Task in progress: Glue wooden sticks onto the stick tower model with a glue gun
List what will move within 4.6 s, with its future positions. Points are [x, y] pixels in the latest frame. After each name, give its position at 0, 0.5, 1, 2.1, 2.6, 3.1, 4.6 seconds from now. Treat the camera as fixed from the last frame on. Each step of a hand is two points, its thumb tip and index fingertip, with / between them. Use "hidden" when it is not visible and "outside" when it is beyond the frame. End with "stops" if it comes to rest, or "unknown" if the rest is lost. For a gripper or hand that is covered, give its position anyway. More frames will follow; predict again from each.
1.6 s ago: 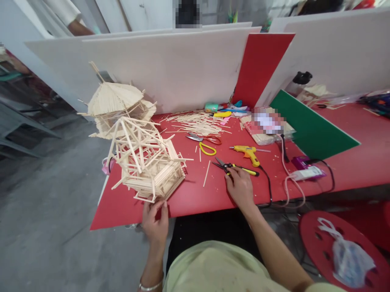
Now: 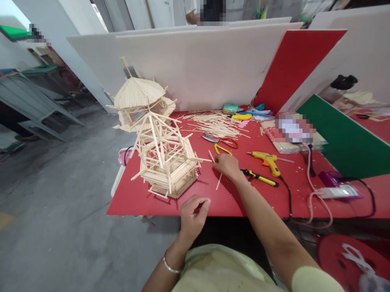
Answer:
short wooden stick: [211, 157] [207, 192] [211, 177] [206, 165] [212, 181] [217, 180] hidden
left hand: [208, 202]/[211, 203] [207, 190]/[209, 196] [204, 173]/[203, 178] [200, 162]/[198, 173] [214, 177]/[211, 182] [223, 182]/[215, 182] unknown
right hand: [218, 164]/[218, 163] [215, 200]/[210, 202] [221, 183]/[218, 180] [215, 169]/[212, 167] [234, 190]/[233, 183] [249, 186]/[255, 175] [216, 168]/[215, 163]

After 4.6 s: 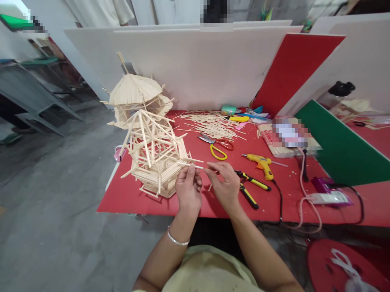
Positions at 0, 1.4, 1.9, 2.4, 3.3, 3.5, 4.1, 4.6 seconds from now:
black and yellow cutting pliers: [247, 182] [247, 182] [247, 182] [247, 182] [246, 209] [243, 207] [239, 203] [240, 206]
short wooden stick: hidden [187, 163] [203, 181] [223, 188] [215, 183] [216, 183] [219, 187] [223, 192]
right hand: [207, 169]/[206, 164] [195, 172]/[193, 165] [206, 180]/[202, 177] [230, 188]/[224, 183] [255, 221]/[235, 219] [250, 233]/[234, 202] [248, 226]/[234, 194] [251, 231]/[233, 197]

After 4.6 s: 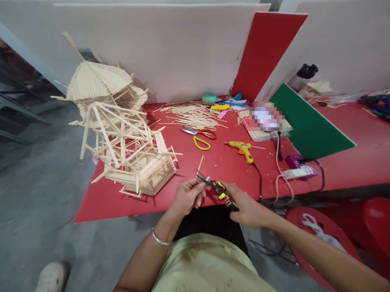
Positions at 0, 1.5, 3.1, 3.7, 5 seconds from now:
black and yellow cutting pliers: [221, 192] [220, 177] [220, 177] [222, 178] [211, 196]
short wooden stick: [204, 182] [173, 159] hidden [192, 180] [193, 189]
left hand: [208, 183]/[205, 191] [170, 156]/[173, 162] unknown
right hand: [233, 213]/[215, 184] [184, 160]/[183, 160] [186, 162]/[185, 152] [229, 191]/[230, 176] [222, 212]/[209, 189]

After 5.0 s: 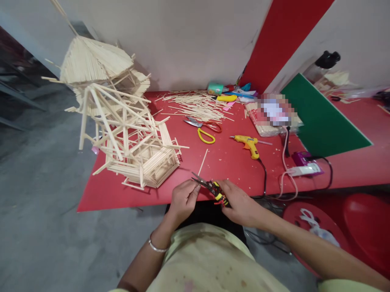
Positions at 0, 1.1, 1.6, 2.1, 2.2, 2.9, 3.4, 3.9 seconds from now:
black and yellow cutting pliers: [216, 191] [223, 172] [233, 175] stops
short wooden stick: [198, 183] [191, 190] [204, 178] [184, 159] [182, 155] [179, 150] stops
left hand: [199, 188]/[203, 192] [191, 187]/[194, 187] [192, 183]/[194, 181] unknown
right hand: [227, 207]/[213, 183] [211, 188]/[215, 173] [210, 182]/[204, 181] [198, 165]/[187, 158] [196, 163]/[185, 155] [186, 154]/[189, 146] [189, 153]/[191, 144] [191, 154]/[192, 145]

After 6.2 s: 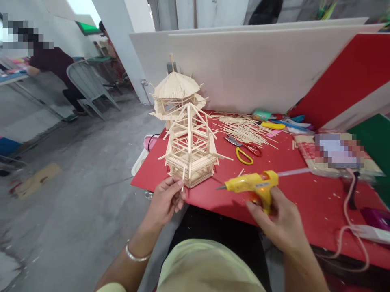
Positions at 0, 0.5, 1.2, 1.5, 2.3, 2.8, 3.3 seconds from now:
yellow glue gun: [256, 185] [222, 165] [219, 163] [218, 163] [219, 165] [216, 169] [215, 172]
right hand: [249, 201]/[260, 202] [218, 171]/[230, 173] [218, 170]/[226, 171] [219, 170]/[227, 171] [221, 172]/[227, 174] [216, 175]/[224, 178] [212, 184]/[225, 185]

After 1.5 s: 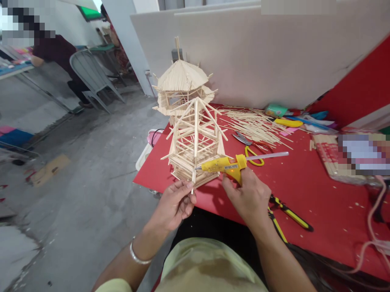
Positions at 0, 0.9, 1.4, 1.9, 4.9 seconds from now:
yellow glue gun: [227, 165] [228, 167] [224, 171] [226, 175] [303, 188]
right hand: [228, 174]/[237, 176] [229, 177]/[237, 179] [224, 180]/[233, 184] [219, 190]/[234, 191] [262, 124]/[263, 125]

